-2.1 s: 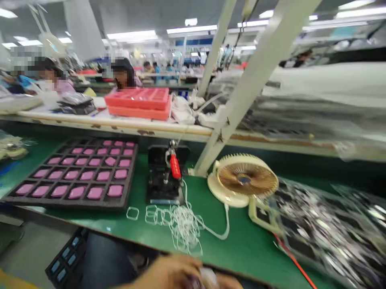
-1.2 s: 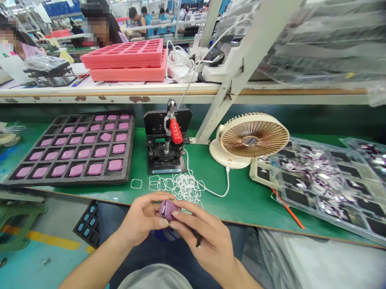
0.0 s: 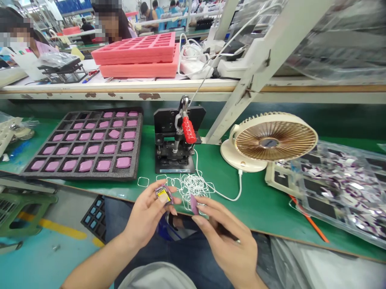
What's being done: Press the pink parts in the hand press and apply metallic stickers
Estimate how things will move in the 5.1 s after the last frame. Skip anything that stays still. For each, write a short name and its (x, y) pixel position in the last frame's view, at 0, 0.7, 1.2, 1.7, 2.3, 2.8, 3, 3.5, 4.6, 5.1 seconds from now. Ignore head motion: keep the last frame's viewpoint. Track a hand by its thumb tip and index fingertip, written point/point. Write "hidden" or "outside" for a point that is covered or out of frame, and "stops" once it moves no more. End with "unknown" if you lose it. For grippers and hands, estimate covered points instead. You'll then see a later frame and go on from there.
pink watch case: (164, 196) (172, 198) (170, 211) (166, 198) (174, 202) (176, 182) (174, 178) (158, 181) hidden hidden
pink watch case: hidden hidden hidden hidden hidden hidden hidden (172, 158) (133, 162) (88, 117)
pink back cover: (194, 205) (178, 201) (173, 212) (166, 197) (175, 201) (176, 182) (174, 178) (158, 181) hidden hidden
red hand press lever: (188, 130) (188, 130) (188, 130) (188, 130) (188, 130) (188, 130) (186, 136) (181, 77) stops
black tweezers: (208, 243) (195, 233) (199, 252) (181, 237) hidden hidden hidden hidden (145, 171) (151, 129)
left hand: (167, 193)/(167, 181) (165, 195)/(171, 183) (171, 231)/(166, 200) (166, 201)/(164, 187) (173, 205)/(172, 190) (176, 182)/(178, 181) (174, 178)/(178, 175) (156, 182)/(163, 175) unknown
right hand: (197, 215)/(197, 209) (180, 211)/(179, 205) (180, 223)/(175, 216) (176, 213)/(172, 203) (176, 206)/(182, 218) (196, 150)/(195, 131) (184, 132)/(176, 120) (180, 164)/(177, 161) (133, 167)/(131, 156) (86, 119)/(91, 115)

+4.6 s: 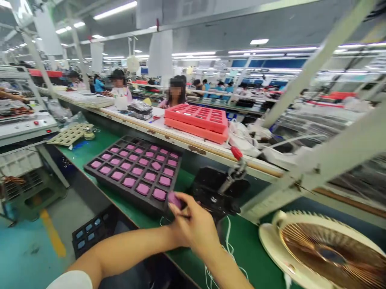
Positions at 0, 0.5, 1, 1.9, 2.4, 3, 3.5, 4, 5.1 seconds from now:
pink watch case: (174, 199) (142, 143) hidden hidden hidden hidden hidden hidden hidden
pink watch case: hidden hidden hidden hidden (135, 135) (181, 232) (192, 247) (190, 246) (188, 256)
red hand press lever: (236, 153) (236, 153) (236, 165) (236, 193) (237, 198) stops
black tweezers: (184, 214) (206, 183) (233, 146) (249, 241) (238, 256) (225, 276) outside outside (281, 288)
right hand: (174, 204)/(175, 193) (141, 144)/(145, 142) (215, 145)/(218, 148) (239, 218)/(238, 200) unknown

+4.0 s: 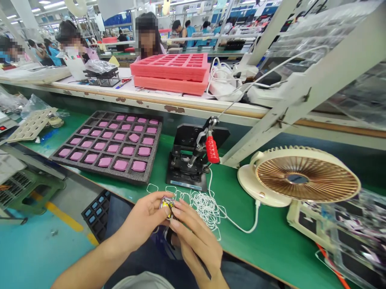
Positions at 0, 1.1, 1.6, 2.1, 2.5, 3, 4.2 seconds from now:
pink watch case: (167, 208) (172, 213) (181, 223) (191, 234) (189, 235) (187, 231) (186, 210)
black tweezers: (196, 253) (253, 217) outside outside outside outside (202, 235)
right hand: (177, 227)/(172, 222) (245, 205)/(230, 206) outside outside outside outside (192, 227)/(190, 222)

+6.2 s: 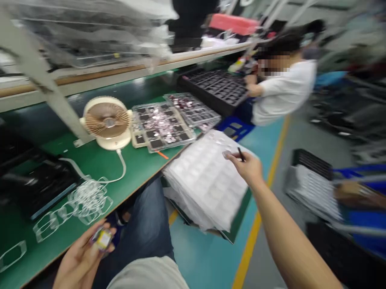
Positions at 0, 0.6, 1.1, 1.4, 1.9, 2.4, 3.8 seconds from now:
pink watch case: (103, 238) (49, 277) (35, 277) (37, 280) (41, 261) (49, 261) (45, 210)
pink back cover: (227, 155) (73, 246) (53, 263) (42, 276) (42, 260) (49, 259) (45, 210)
black tweezers: (241, 154) (90, 225) (83, 264) (73, 286) (68, 279) hidden hidden
left hand: (101, 237)/(103, 220) (48, 285)/(58, 253) outside/(35, 261) outside/(28, 270) (41, 279)/(35, 251) (24, 268)/(41, 242) (45, 211)/(48, 207)
right hand: (223, 156)/(227, 159) (72, 242)/(85, 243) (67, 265)/(52, 267) (64, 273)/(37, 283) (81, 253)/(38, 268) (51, 264)/(60, 261) outside

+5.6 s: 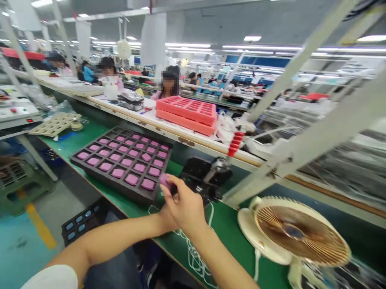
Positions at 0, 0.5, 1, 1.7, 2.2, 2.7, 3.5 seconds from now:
pink watch case: (165, 180) (125, 129) hidden hidden hidden hidden hidden
pink back cover: (165, 180) (125, 129) hidden hidden hidden hidden hidden
red hand press lever: (235, 144) (235, 144) (235, 144) (217, 176) (216, 184) stops
black tweezers: (173, 190) (170, 166) (167, 139) (218, 215) (207, 253) (198, 288) (240, 217)
right hand: (163, 185)/(164, 177) (122, 132)/(126, 130) (156, 130)/(159, 135) (216, 193)/(211, 182) unknown

